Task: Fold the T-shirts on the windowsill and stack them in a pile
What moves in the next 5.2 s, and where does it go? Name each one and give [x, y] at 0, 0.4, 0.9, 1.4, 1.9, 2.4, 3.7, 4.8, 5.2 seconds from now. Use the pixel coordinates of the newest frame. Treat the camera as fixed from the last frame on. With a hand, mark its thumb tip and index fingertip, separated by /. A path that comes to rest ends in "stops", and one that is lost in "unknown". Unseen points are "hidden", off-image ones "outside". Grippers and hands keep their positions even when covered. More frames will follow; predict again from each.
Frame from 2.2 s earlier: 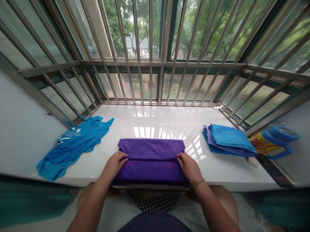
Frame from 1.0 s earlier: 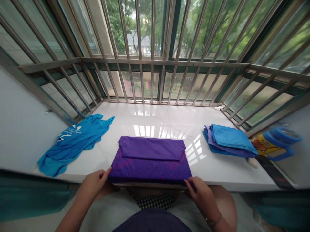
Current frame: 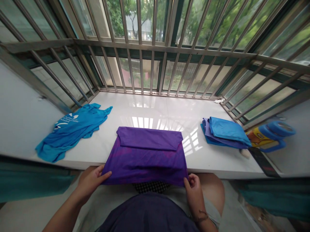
purple T-shirt: [148, 157] [149, 163] [149, 145] [151, 143] [149, 142] [145, 142] [152, 115] [151, 134] [151, 134]
left hand: [112, 171]/[113, 168] [105, 171]/[107, 164] [113, 133]/[115, 132] [124, 135]/[123, 129] [123, 133]/[121, 130] [122, 135]/[115, 138] [120, 113]/[119, 111] [120, 134]/[116, 135] [122, 144]/[117, 142]
right hand: [183, 176]/[188, 176] [197, 177]/[199, 174] [188, 138]/[190, 138] [177, 137]/[178, 132] [177, 134]/[177, 135] [173, 139]/[177, 140] [184, 121]/[184, 117] [182, 138]/[183, 141] [182, 145]/[181, 144]

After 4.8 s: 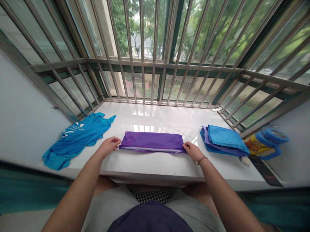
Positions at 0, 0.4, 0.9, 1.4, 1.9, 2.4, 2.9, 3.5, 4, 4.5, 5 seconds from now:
purple T-shirt: [153, 142] [153, 142] [154, 144] [154, 146] [154, 154] [155, 159] [155, 156] [169, 151] [162, 147] [158, 148] [155, 145]
left hand: [124, 141]/[119, 143] [124, 152]/[120, 150] [121, 151]/[118, 148] [124, 161]/[127, 157] [120, 173]/[124, 166] [117, 167]/[118, 167] [121, 159]/[118, 160] [136, 154]/[134, 153] [141, 149]/[140, 148] [139, 150]/[139, 149] [139, 149]/[138, 145]
right hand: [182, 146]/[184, 148] [183, 153]/[182, 151] [188, 153]/[187, 150] [186, 161]/[183, 158] [186, 174]/[185, 166] [192, 174]/[192, 176] [188, 163]/[192, 165] [203, 151]/[205, 155] [177, 127]/[177, 127] [141, 151]/[139, 152] [154, 154]/[153, 150]

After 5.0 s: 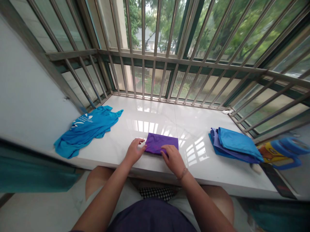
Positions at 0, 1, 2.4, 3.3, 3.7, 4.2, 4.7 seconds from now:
purple T-shirt: [162, 143] [163, 146] [163, 145] [161, 145] [160, 145] [161, 145] [172, 150]
left hand: [145, 146]/[145, 142] [155, 140]/[158, 138] [155, 141]/[158, 140] [146, 155]/[152, 155] [142, 148]/[145, 142] [148, 136]/[147, 135] [155, 154]/[158, 151]
right hand: [161, 152]/[160, 149] [170, 155]/[170, 149] [178, 149]/[177, 147] [179, 152]/[177, 149] [178, 153]/[177, 150] [179, 154]/[178, 151] [191, 162]/[189, 159]

